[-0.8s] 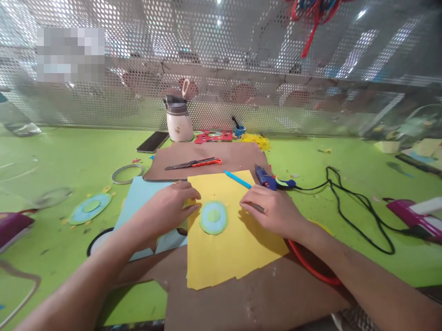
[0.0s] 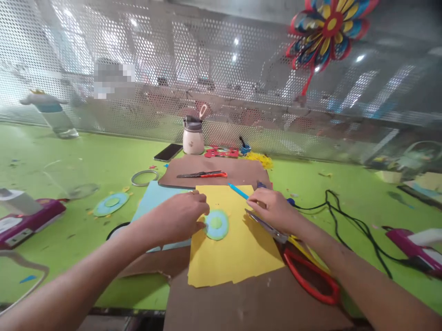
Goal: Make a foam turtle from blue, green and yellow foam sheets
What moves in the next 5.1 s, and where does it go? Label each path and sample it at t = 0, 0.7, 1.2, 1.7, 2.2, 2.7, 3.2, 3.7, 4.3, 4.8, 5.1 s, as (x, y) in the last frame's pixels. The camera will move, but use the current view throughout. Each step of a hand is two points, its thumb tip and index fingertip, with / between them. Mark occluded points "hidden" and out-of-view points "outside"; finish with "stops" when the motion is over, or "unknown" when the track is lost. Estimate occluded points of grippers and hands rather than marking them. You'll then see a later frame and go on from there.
blue marker pen: (239, 192) (235, 188) (256, 212) (255, 215) (241, 224) (239, 226) stops
left hand: (203, 226)/(204, 225) (202, 240)/(201, 246) (201, 230)/(198, 241) (210, 242)/(209, 248) (209, 246)/(212, 245) (210, 255)/(213, 246) stops
right hand: (250, 203)/(248, 208) (238, 190)/(240, 193) (260, 216)/(250, 207) (254, 221)/(249, 218) (240, 232)/(233, 226) (239, 236)/(230, 230) (239, 237)/(230, 233) stops

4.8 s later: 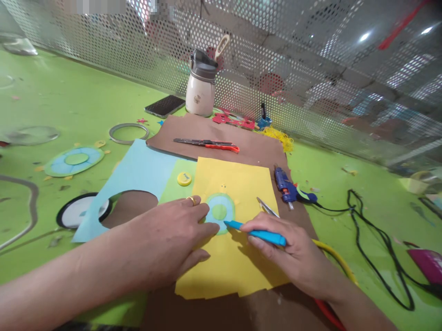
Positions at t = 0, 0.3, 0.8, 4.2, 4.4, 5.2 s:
blue marker pen: (256, 232) (256, 232) (258, 234) (247, 199) stops
left hand: (205, 249)/(208, 240) (206, 251)/(209, 240) (205, 249)/(208, 241) (195, 187)/(200, 186) unknown
right hand: (252, 241)/(241, 235) (253, 242)/(241, 236) (255, 243)/(243, 238) (287, 204)/(280, 194) (411, 176)/(378, 181) (367, 206)/(356, 209)

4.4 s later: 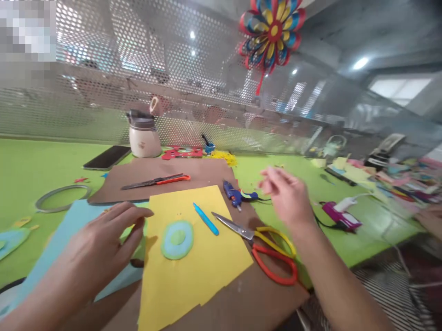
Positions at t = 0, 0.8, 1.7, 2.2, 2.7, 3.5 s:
yellow marker pen: hidden hidden hidden hidden (216, 152) (205, 230)
right hand: (269, 171)/(261, 178) (285, 192)/(282, 196) (209, 158)/(210, 154) (197, 158)/(199, 154) (219, 150)/(221, 147) (205, 232)/(194, 229)

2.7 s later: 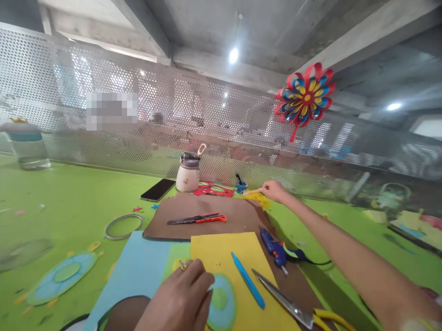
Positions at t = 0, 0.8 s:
yellow marker pen: (254, 191) (270, 299)
left hand: (209, 289)/(212, 297) (236, 322)/(233, 325)
right hand: (258, 189)/(258, 186) (277, 304)/(260, 295)

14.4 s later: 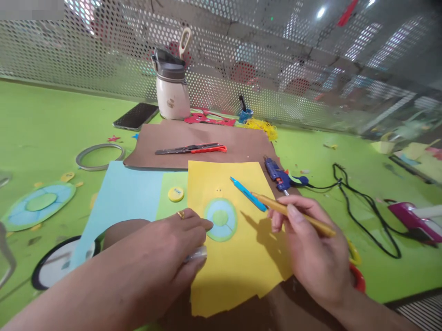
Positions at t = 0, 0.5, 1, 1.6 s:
yellow marker pen: (294, 213) (274, 221) (253, 236) (253, 232)
right hand: (291, 210)/(283, 205) (272, 215)/(266, 220) (248, 236)/(244, 237) (249, 232)/(243, 229)

